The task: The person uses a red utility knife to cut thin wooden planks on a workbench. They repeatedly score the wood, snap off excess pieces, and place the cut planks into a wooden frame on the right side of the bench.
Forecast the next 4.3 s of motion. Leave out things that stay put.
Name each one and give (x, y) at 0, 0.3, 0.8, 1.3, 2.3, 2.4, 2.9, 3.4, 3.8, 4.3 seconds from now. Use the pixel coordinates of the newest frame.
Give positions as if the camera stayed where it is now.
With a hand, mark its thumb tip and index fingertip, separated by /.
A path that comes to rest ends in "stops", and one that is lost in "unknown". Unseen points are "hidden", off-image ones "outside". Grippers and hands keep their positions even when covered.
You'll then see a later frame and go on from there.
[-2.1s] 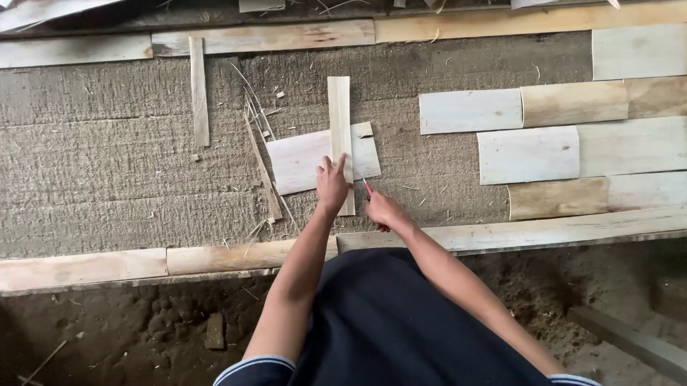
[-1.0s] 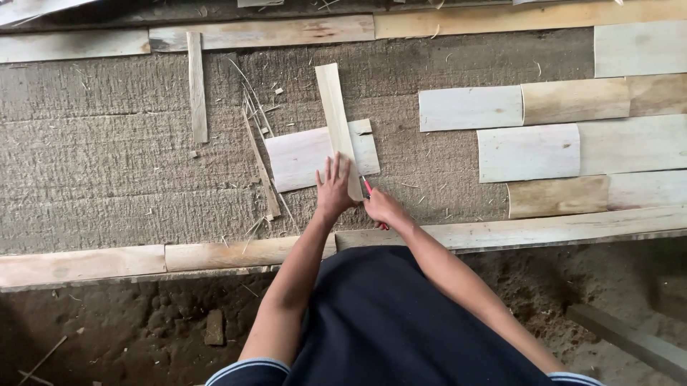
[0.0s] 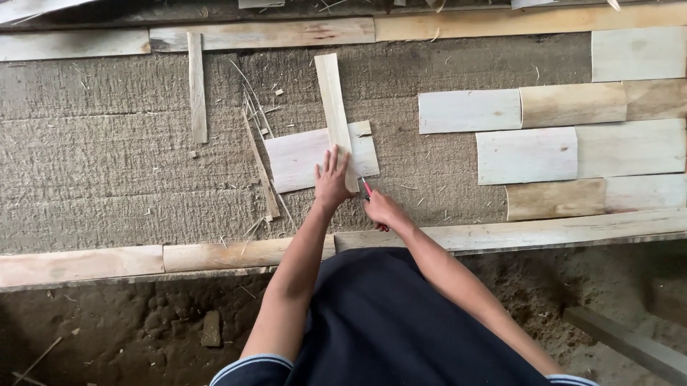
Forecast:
red utility knife: (369, 192) (370, 192) (368, 190) (360, 149) (353, 153) (355, 167) (362, 172) (348, 130) (348, 133) (360, 190)
left hand: (358, 201)/(349, 154) (357, 198)/(349, 154) (349, 185)/(346, 148) (348, 183)/(345, 145) (346, 179)/(344, 146) (343, 178)/(345, 145) (342, 179)/(343, 145) (348, 184)/(345, 146) (347, 183)/(346, 147) (342, 178)/(346, 145)
right hand: (362, 203)/(370, 208) (362, 204)/(370, 208) (361, 202)/(367, 209) (354, 159)/(361, 164) (343, 166)/(350, 171) (345, 181)/(353, 184) (349, 184)/(363, 187) (339, 143)/(351, 143) (338, 149)/(347, 147) (356, 199)/(365, 194)

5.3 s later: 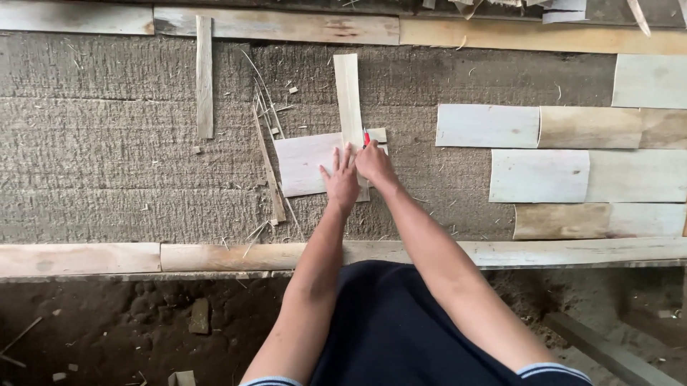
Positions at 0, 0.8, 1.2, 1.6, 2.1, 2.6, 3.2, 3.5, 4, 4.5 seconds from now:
red utility knife: (367, 140) (370, 175) (374, 199) (377, 167) (368, 140) (368, 161) (374, 200) (376, 174) (369, 140) (368, 143)
right hand: (357, 156)/(366, 157) (364, 194)/(371, 191) (369, 211)/(378, 211) (372, 181)/(380, 180) (360, 155)/(368, 155) (358, 176)/(367, 175) (369, 214)/(382, 208) (367, 191)/(376, 192) (360, 156)/(369, 156) (361, 158)/(369, 156)

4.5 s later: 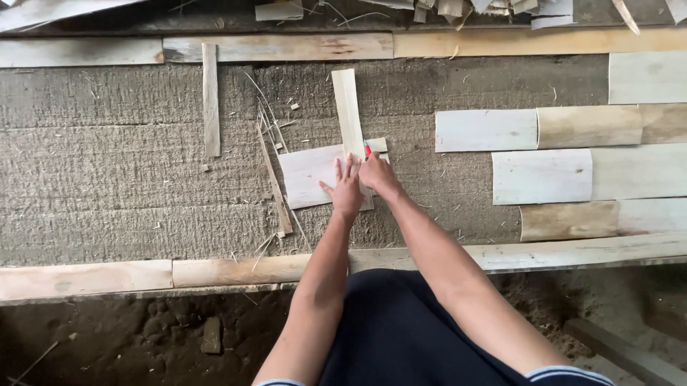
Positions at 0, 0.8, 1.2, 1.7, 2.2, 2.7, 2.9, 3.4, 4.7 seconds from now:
red utility knife: (368, 152) (387, 222) (399, 229) (407, 232) stops
long pale wooden strip: (352, 139) (353, 136) (352, 137) (276, 120) (253, 133) stops
wide pinkish-white plank: (322, 175) (322, 175) (322, 175) (322, 175) (322, 173) (331, 175) (350, 175) (364, 179) (375, 236)
left hand: (362, 201)/(360, 164) (365, 200)/(358, 160) (377, 192)/(349, 165) (304, 183)/(263, 164) (341, 208)/(330, 180) (362, 198)/(371, 168) (371, 199)/(387, 166) (394, 187)/(411, 160) (413, 204)/(415, 201)
right hand: (361, 166)/(369, 165) (380, 231)/(387, 234) (404, 243)/(406, 229) (392, 205)/(399, 194) (387, 194)/(392, 189) (391, 196)/(400, 185) (412, 197)/(417, 187) (430, 203)/(438, 192) (446, 170)/(434, 176)

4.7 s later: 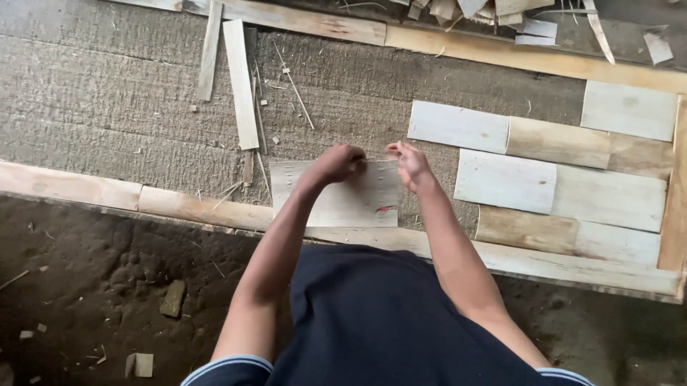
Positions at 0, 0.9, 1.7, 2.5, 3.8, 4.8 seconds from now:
wide pinkish-white plank: (325, 194) (320, 185) (339, 194) (313, 177) (339, 132) (352, 137)
small wood chip: hidden hidden hidden (382, 174) (400, 159) (398, 161)
left hand: (362, 164)/(365, 164) (372, 137)/(360, 150) (378, 138)/(368, 158) (352, 114)/(344, 138) (352, 159)/(381, 131) (356, 165)/(389, 132)
right hand: (399, 141)/(389, 146) (382, 143)/(383, 173) (371, 147)/(373, 163) (376, 179)/(377, 172) (391, 156)/(390, 153) (385, 157)/(385, 152)

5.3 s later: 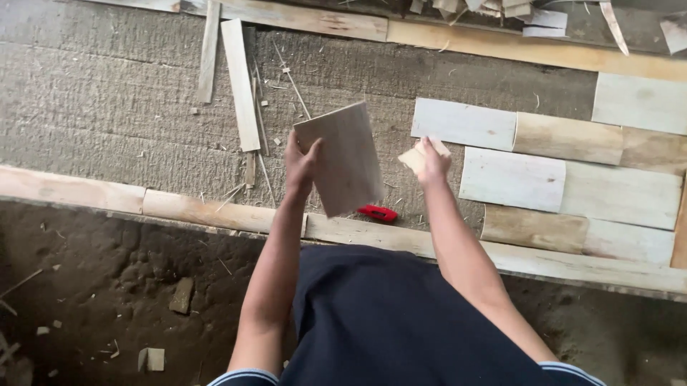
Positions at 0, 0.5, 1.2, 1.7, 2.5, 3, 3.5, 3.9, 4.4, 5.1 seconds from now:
wide pinkish-white plank: (342, 158) (338, 178) (334, 183) (366, 148) (407, 149) (459, 157) (437, 146) (441, 141) (499, 87) (553, 85)
rectangular wood offcut: (416, 160) (313, 112) stops
small wood chip: (438, 148) (240, 106) stops
left hand: (325, 136)/(313, 129) (313, 153)/(302, 136) (310, 157)/(298, 140) (303, 133)/(307, 133) (361, 150)/(357, 122) (417, 159)/(411, 138) (413, 173)/(395, 158) (417, 164)/(402, 153) (463, 99)/(454, 84) (512, 96)/(503, 80)
right hand: (424, 137)/(426, 142) (365, 117)/(363, 122) (372, 142)/(367, 138) (401, 141)/(408, 141) (445, 172)/(457, 169) (529, 165)/(530, 163) (548, 98)/(550, 99) (547, 98)/(546, 103) (634, 31)/(628, 33) (602, 95)/(602, 82)

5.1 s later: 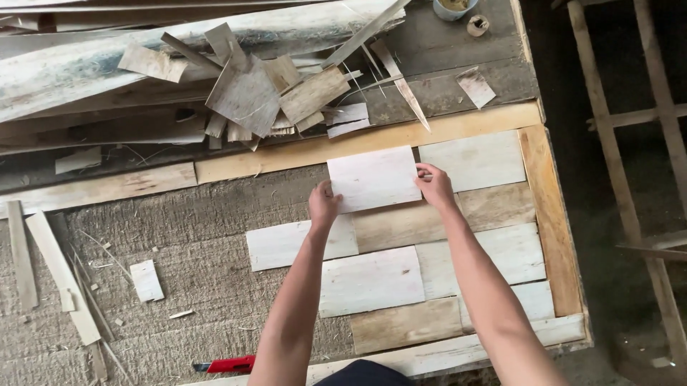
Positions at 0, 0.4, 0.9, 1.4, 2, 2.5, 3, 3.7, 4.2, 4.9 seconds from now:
red utility knife: (231, 366) (231, 366) (231, 366) (231, 366) (231, 366) (231, 366) (205, 378) (225, 297) (184, 282) (172, 287)
wide pinkish-white plank: (374, 179) (379, 175) (375, 173) (315, 219) (226, 290) (187, 314) (181, 312) (176, 313) (184, 308) (186, 306)
left hand: (342, 197)/(331, 182) (347, 199)/(335, 179) (345, 191)/(329, 173) (277, 263)/(277, 248) (219, 313)/(204, 299) (181, 320)/(170, 309) (190, 344)/(185, 317) (191, 336)/(183, 308) (201, 331)/(191, 296) (203, 329)/(192, 294)
right hand: (416, 182)/(415, 167) (421, 180)/(421, 165) (418, 178)/(420, 165) (338, 240)/(349, 230) (258, 318)/(265, 311) (206, 350)/(218, 341) outside/(207, 366) (210, 321)/(222, 314) (166, 305)/(186, 297) (149, 309)/(172, 305)

